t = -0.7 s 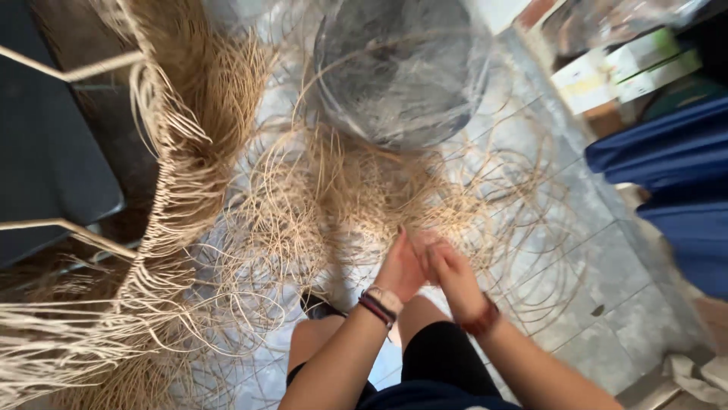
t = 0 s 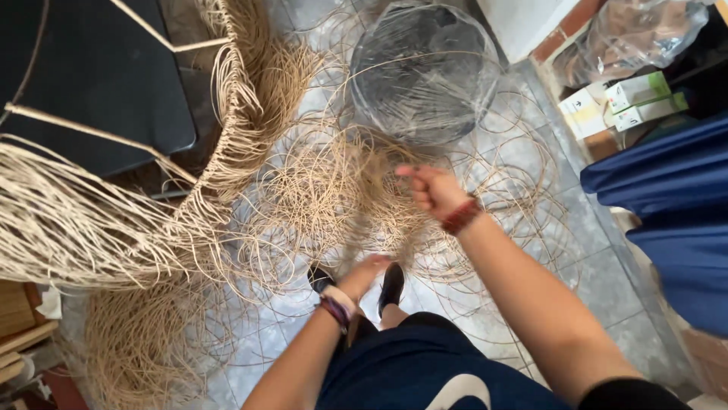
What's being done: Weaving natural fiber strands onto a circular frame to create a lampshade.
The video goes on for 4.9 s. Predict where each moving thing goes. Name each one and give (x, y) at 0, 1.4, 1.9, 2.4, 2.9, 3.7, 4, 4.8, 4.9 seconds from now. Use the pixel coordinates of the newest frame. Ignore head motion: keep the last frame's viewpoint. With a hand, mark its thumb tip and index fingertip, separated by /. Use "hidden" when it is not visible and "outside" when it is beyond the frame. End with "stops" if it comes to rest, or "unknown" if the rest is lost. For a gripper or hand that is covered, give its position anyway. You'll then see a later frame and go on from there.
bunch of long tan fiber strands: (392, 211) (426, 230) (448, 227) (475, 231) (455, 209) (445, 188) (465, 201) (460, 187) (461, 187)
left hand: (395, 261)/(395, 261) (432, 266)/(450, 267) (464, 249)/(479, 265) (468, 203)/(484, 206) (453, 247)/(475, 243) (451, 173)/(475, 166) (486, 240)/(501, 250) (459, 205)/(472, 209) (462, 186)/(481, 188)
right hand: (417, 178)/(402, 177) (454, 187)/(448, 186) (474, 207)/(449, 220) (497, 251)/(489, 264) (483, 170)/(470, 172) (483, 265)/(465, 262) (500, 161)/(477, 165) (515, 166)/(503, 175) (509, 203)/(493, 222)

